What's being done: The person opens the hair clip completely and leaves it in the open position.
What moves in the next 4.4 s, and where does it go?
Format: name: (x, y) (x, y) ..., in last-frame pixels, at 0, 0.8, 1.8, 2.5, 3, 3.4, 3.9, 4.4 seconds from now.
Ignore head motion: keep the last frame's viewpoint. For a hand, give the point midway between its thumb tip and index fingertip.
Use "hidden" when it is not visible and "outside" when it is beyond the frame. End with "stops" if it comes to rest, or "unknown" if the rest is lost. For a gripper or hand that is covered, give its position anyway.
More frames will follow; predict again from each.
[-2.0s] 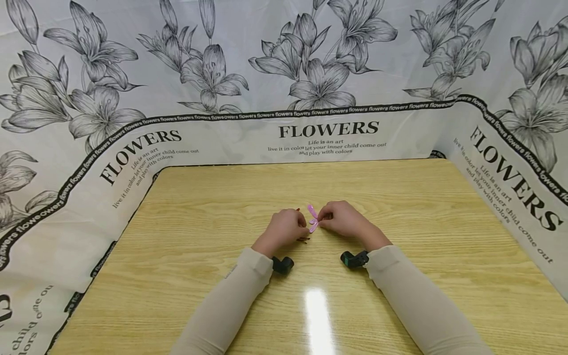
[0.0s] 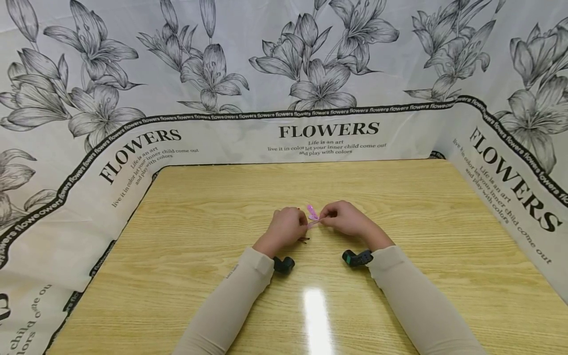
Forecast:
light pink hair clip: (313, 223) (310, 219) (306, 214) (304, 216) stops
left hand: (316, 226) (310, 221) (310, 213) stops
right hand: (329, 220) (325, 219) (322, 215) (319, 215) stops

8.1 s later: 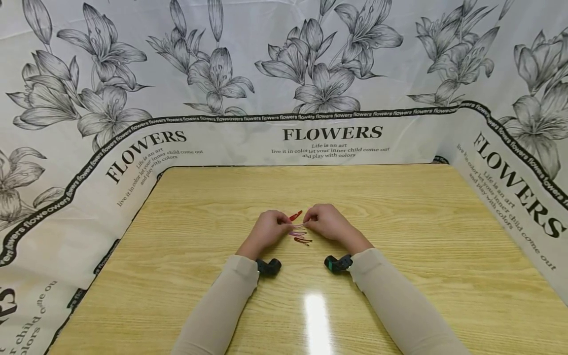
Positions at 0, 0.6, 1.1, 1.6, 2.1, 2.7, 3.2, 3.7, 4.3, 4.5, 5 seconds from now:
right hand: (312, 223) (313, 224) (313, 224) (313, 221) (312, 218) (312, 213) stops

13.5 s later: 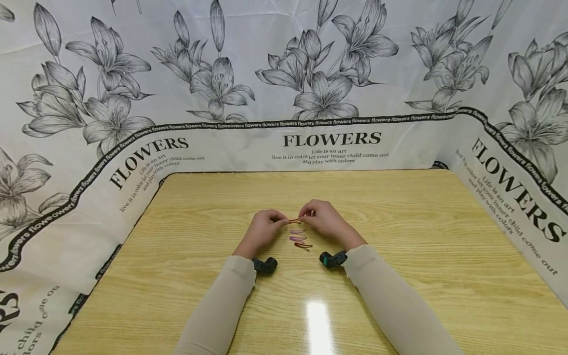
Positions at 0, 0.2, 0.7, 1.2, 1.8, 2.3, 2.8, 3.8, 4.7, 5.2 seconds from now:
left hand: (297, 220) (297, 221) (296, 223) (296, 225) (296, 226) (296, 225) (296, 225) (302, 221) (311, 220) (315, 220)
right hand: (308, 218) (308, 218) (307, 220) (307, 221) (307, 222) (307, 222) (308, 221) (312, 214) (318, 215) (322, 216)

